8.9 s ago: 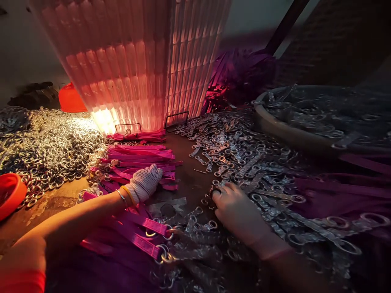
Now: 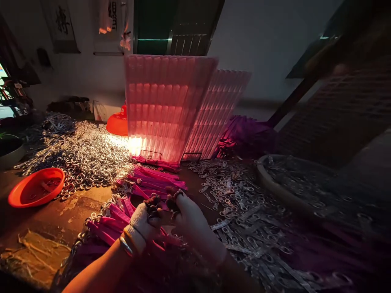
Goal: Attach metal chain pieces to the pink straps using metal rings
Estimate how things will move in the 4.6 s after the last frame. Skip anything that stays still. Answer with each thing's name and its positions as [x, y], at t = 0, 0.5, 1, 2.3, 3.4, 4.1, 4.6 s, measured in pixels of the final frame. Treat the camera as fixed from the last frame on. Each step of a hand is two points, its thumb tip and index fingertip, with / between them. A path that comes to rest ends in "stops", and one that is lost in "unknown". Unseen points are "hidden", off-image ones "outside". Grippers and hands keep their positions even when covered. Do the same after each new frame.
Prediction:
pink strap: hidden hidden hidden [175, 207] [164, 229] [167, 229] [150, 215]
right hand: [173, 209]/[162, 198] [183, 207]/[173, 195] [182, 209]/[175, 198] [193, 220]/[186, 218] [183, 231]/[178, 229] [181, 232]/[178, 233] [211, 242]/[204, 239]

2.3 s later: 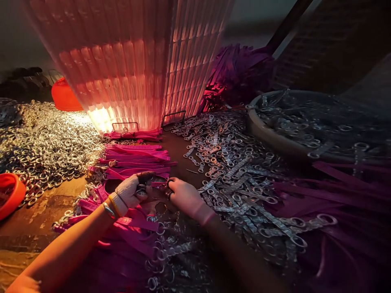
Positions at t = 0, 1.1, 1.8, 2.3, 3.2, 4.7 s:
handful of metal rings: [142, 192] hidden hidden hidden [140, 214] hidden
pink strap: [156, 184] [145, 212] [148, 211] [126, 203] hidden hidden
left hand: [152, 178]/[155, 175] [145, 205]/[143, 211] [143, 207]/[143, 212] unknown
right hand: [174, 193]/[167, 193] [162, 211]/[157, 210] [160, 213]/[158, 214] [192, 214]/[185, 212] [158, 192]/[157, 185] [179, 231]/[175, 227]

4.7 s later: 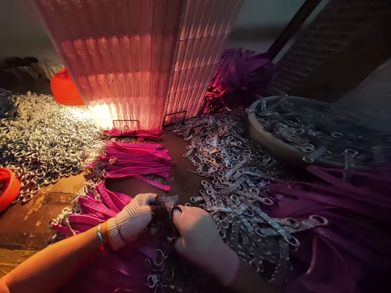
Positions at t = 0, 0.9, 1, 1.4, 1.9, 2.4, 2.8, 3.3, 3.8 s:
pink strap: [150, 181] [160, 191] [155, 194] [146, 205] [147, 208] [142, 214] [143, 215] [141, 216] [121, 203]
left hand: [168, 212]/[164, 216] [156, 194]/[162, 198] [154, 196]/[155, 201] [148, 200]/[145, 209] [141, 207]/[144, 212] [137, 212]/[140, 215] [143, 205]/[142, 215] [136, 217]/[143, 218] unknown
right hand: [179, 230]/[176, 225] [180, 205]/[168, 196] [173, 208]/[162, 201] [163, 208]/[157, 206] [160, 207]/[151, 197] [156, 214]/[156, 211] [164, 209]/[154, 199] [160, 216]/[160, 213] [154, 219]/[144, 209]

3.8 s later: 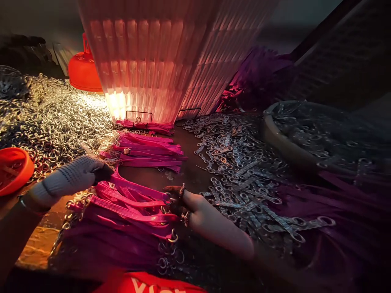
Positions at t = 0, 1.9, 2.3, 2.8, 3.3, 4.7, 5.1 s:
handful of metal rings: hidden hidden [155, 193] [163, 198] [150, 201] [163, 192] [163, 174]
metal chain piece: hidden hidden [233, 185] [189, 201] [174, 196] [175, 191] hidden
right hand: [172, 207]/[162, 197] [163, 230]/[164, 224] [247, 189]/[236, 189] [194, 189]/[184, 177] [169, 179]/[170, 174] [175, 193]/[173, 196] [181, 159]/[182, 166]

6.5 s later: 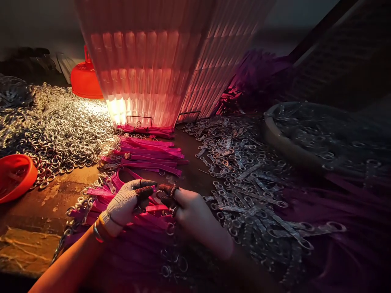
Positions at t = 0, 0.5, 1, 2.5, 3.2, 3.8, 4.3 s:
pink strap: hidden hidden hidden [162, 170] [162, 170] [180, 170] [177, 166]
left hand: [154, 186]/[156, 189] [160, 194]/[158, 197] [158, 197]/[160, 205] [162, 194]/[166, 192] [161, 202]/[158, 209] [174, 172]/[174, 174] [179, 159]/[179, 161]
right hand: [169, 200]/[160, 196] [170, 198]/[169, 202] [184, 207]/[172, 198] [222, 185]/[206, 177] [174, 208]/[164, 206] [186, 191]/[180, 193] [194, 196]/[181, 189]

